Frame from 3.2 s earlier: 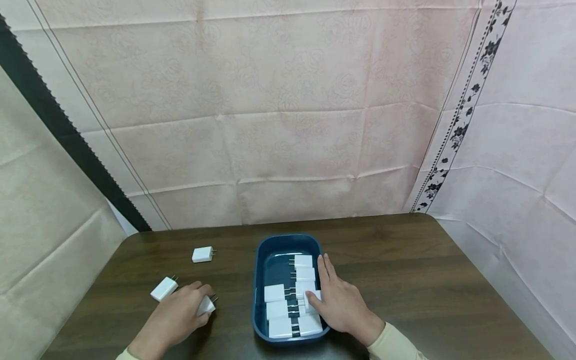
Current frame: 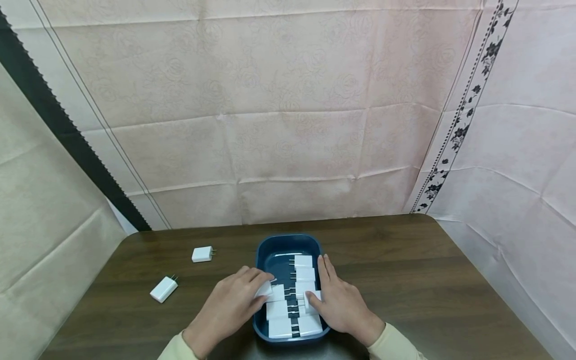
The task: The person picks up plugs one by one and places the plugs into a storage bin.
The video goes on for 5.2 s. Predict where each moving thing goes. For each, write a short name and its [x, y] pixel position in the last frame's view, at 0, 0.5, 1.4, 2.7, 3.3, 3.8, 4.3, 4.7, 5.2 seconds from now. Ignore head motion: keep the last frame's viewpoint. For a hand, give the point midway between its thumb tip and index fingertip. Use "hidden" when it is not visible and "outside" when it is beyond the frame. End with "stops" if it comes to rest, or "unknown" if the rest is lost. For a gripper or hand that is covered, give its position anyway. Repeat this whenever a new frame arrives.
white charger plug: [263, 290] [268, 291] [271, 288] [273, 282] stops
left hand: [269, 289] [274, 290] [276, 288] [276, 281] stops

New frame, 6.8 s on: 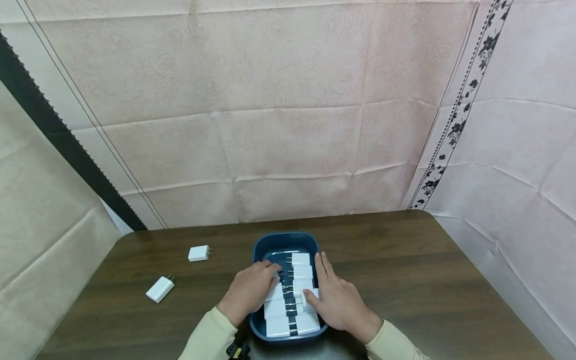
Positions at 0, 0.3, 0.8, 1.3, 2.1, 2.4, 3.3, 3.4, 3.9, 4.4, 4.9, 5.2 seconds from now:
left hand: [278, 276] [278, 276] [278, 278] [278, 275] [277, 278] [276, 279] [270, 280] [268, 279] [250, 265] [225, 256] [188, 261] [182, 270]

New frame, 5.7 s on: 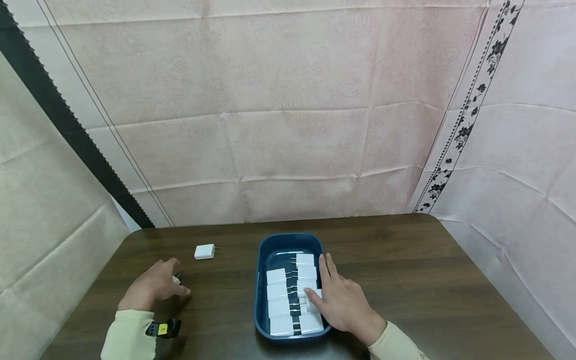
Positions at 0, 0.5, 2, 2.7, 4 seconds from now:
white charger plug: [175, 281] [173, 281] [173, 281] [178, 277] [204, 264]
left hand: [181, 279] [178, 282] [173, 284] [178, 278] [207, 262]

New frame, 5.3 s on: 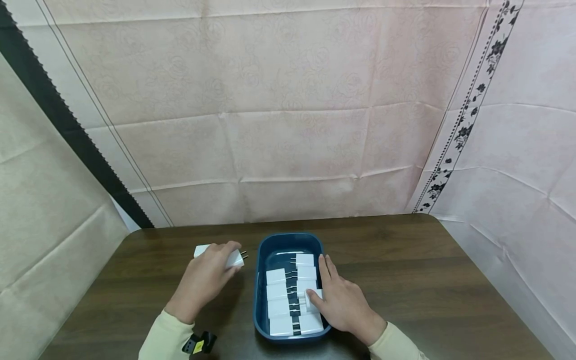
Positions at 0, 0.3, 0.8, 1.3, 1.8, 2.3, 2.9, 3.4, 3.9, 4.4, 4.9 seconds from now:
white charger plug: [233, 260] [241, 261] [252, 264] [261, 267] [268, 271] [274, 274] [274, 274] [274, 272] [274, 268] [276, 264] [277, 264]
left hand: [238, 258] [245, 259] [257, 263] [265, 267] [272, 271] [278, 274] [277, 273] [276, 270] [277, 267] [278, 263] [278, 262]

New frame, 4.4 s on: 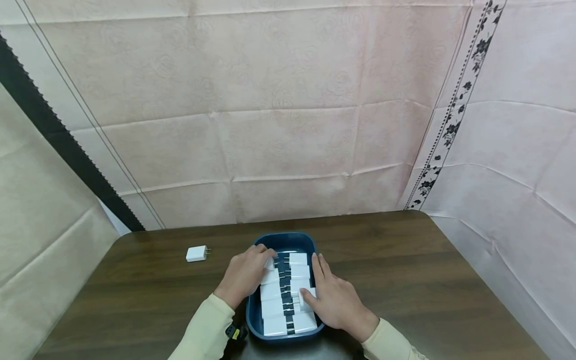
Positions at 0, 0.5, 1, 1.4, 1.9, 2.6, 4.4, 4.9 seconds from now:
left hand: [271, 263] [271, 261] [272, 261] [272, 262] [273, 261] [270, 263] [223, 239] [201, 244]

